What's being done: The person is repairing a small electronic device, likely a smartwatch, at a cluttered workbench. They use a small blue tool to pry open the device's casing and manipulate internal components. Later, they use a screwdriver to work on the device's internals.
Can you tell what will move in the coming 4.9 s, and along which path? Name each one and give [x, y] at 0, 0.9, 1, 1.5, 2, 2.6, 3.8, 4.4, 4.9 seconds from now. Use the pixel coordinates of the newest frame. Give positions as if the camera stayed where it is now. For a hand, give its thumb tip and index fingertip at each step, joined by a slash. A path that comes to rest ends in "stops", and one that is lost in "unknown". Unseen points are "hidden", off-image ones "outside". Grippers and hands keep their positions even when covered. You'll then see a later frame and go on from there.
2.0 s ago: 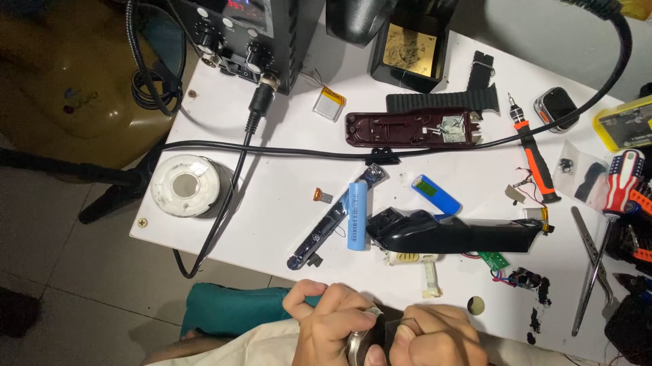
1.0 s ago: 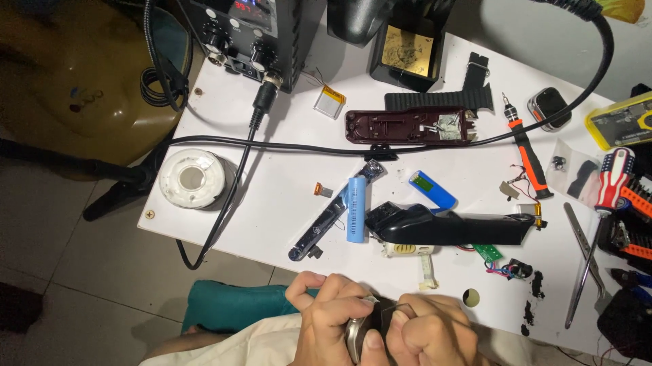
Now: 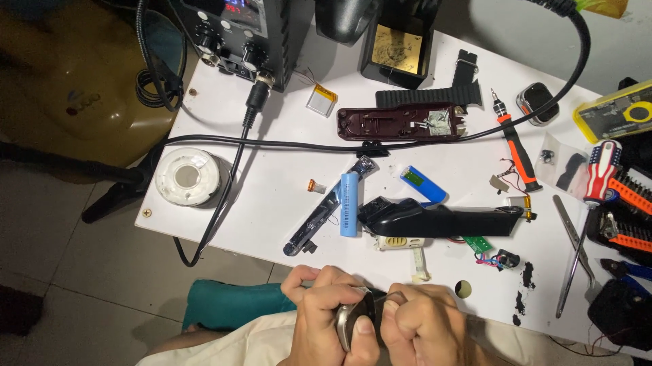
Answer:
silver smartwatch body with black screen: [356, 320] [362, 332] [363, 333] [363, 334] [356, 334] [364, 330] [350, 339] [352, 331] [352, 331]
blue-handled metal pry tool: [384, 306] [422, 321] [423, 317] [417, 307] [412, 305] [416, 316] [418, 338] [405, 320] [400, 318]
left hand: [366, 316]/[353, 294] [385, 353]/[355, 317] [386, 357]/[356, 319] outside/[353, 311] outside/[347, 304] [366, 362]/[358, 301] [349, 333]/[336, 345] [347, 330]/[351, 306] [342, 326]/[343, 316]
right hand: [386, 304]/[413, 329] [397, 314]/[391, 313] [399, 309]/[400, 323] [394, 306]/[399, 330] [388, 302]/[391, 334] [399, 303]/[397, 317] [393, 310]/[405, 340] [384, 303]/[380, 324] [379, 303]/[380, 324]

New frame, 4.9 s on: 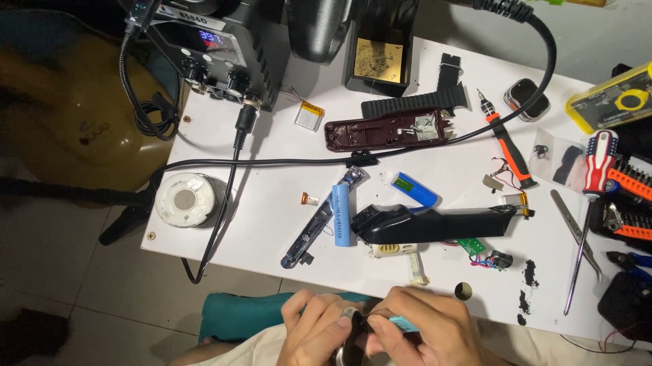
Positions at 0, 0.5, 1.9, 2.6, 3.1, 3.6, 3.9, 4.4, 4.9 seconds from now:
silver smartwatch body with black screen: [352, 339] [349, 345] [348, 351] [345, 349] [341, 350] [343, 351] [340, 354] [349, 354] [353, 357]
blue-handled metal pry tool: [398, 323] [397, 336] [402, 364] [401, 361] hidden hidden hidden hidden hidden
left hand: [341, 334]/[343, 324] [367, 317]/[356, 311] [355, 343]/[365, 340] [353, 339]/[351, 334] [354, 336]/[361, 334] [351, 338]/[347, 324] [349, 342]/[346, 325] [360, 338]/[352, 327] [361, 345]/[357, 330]
right hand: [377, 310]/[380, 330] [377, 325]/[374, 331] [373, 335]/[374, 335] [370, 340]/[373, 334] [362, 345]/[371, 336] [364, 346]/[371, 336] [360, 344]/[371, 338] [368, 345]/[375, 332] [371, 359]/[380, 339]

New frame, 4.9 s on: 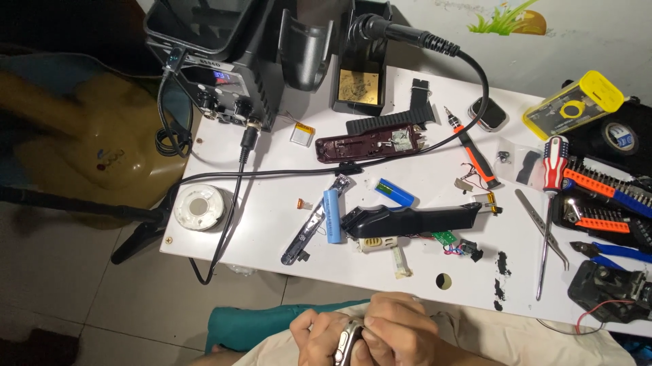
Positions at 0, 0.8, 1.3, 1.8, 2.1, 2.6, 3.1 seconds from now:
silver smartwatch body with black screen: [347, 345] [351, 347] [352, 347] [341, 338] [354, 348] [363, 354] [364, 355]
blue-handled metal pry tool: hidden hidden hidden [377, 332] [385, 335] [390, 339] [390, 340]
left hand: [354, 332]/[351, 322] [362, 338]/[354, 319] [361, 335]/[353, 321] [349, 326]/[350, 329] [355, 336]/[367, 325] [376, 335]/[380, 342] [376, 345]/[378, 348]
right hand: [362, 342]/[370, 324] [367, 345]/[370, 328] [365, 347]/[372, 328] [367, 337]/[361, 326] [365, 321]/[393, 342] [388, 332]/[415, 342] [384, 332]/[411, 345]

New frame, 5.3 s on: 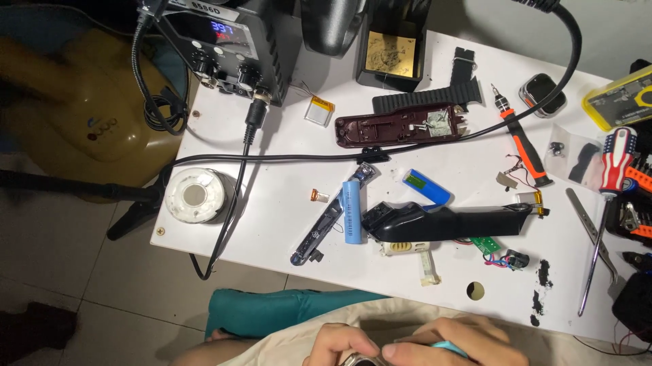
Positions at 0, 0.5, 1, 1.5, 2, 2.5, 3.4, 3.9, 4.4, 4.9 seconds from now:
silver smartwatch body with black screen: hidden hidden [359, 360] [367, 362] outside outside outside outside outside outside
blue-handled metal pry tool: [444, 348] [441, 350] [438, 355] [454, 351] [426, 363] hidden hidden hidden [444, 362] outside
right hand: [402, 351]/[380, 353] [403, 350]/[405, 352] [416, 346]/[423, 355] [431, 355]/[421, 341] [414, 345]/outside [409, 352]/outside [408, 351]/outside [405, 359]/outside [421, 359]/outside outside

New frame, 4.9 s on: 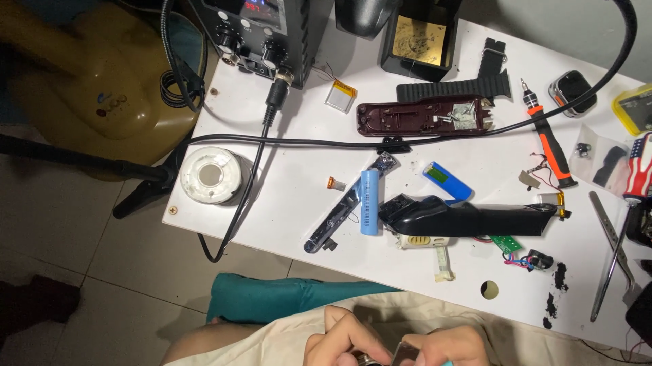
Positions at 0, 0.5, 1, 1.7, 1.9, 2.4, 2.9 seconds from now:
silver smartwatch body with black screen: [367, 361] [369, 362] [369, 362] [373, 358] [365, 347] [366, 355] [357, 360]
blue-handled metal pry tool: [433, 362] [429, 363] [432, 362] [456, 336] [445, 343] [421, 345] [413, 352]
left hand: [344, 349]/[388, 365] [344, 349]/[388, 360] [345, 349]/[389, 359] [373, 357]/[384, 333] [361, 338]/[377, 309] outside/[380, 296] [350, 353]/[383, 322]
right hand: outside outside outside [398, 360]/[408, 360] [410, 340]/[395, 333] outside/[384, 314] outside/[378, 326]

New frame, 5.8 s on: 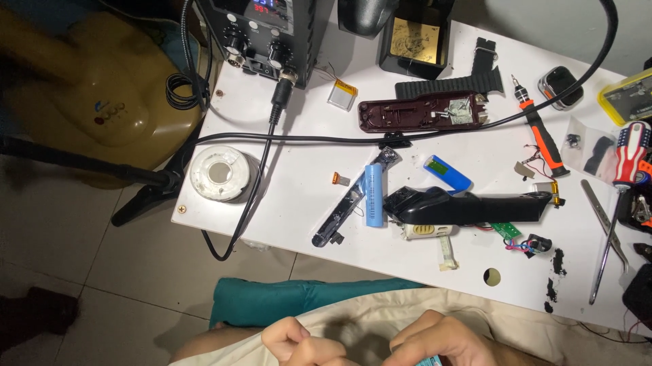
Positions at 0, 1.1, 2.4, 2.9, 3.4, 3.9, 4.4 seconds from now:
silver smartwatch body with black screen: hidden hidden [401, 365] [382, 365] [376, 365] [380, 365] [406, 361]
blue-handled metal pry tool: [429, 362] [418, 362] outside [467, 363] [460, 365] [460, 354] [457, 358]
right hand: outside outside/[379, 365] outside/[405, 348] [408, 360]/[403, 352] [395, 361]/outside [407, 357]/[401, 347] [420, 356]/[411, 336]

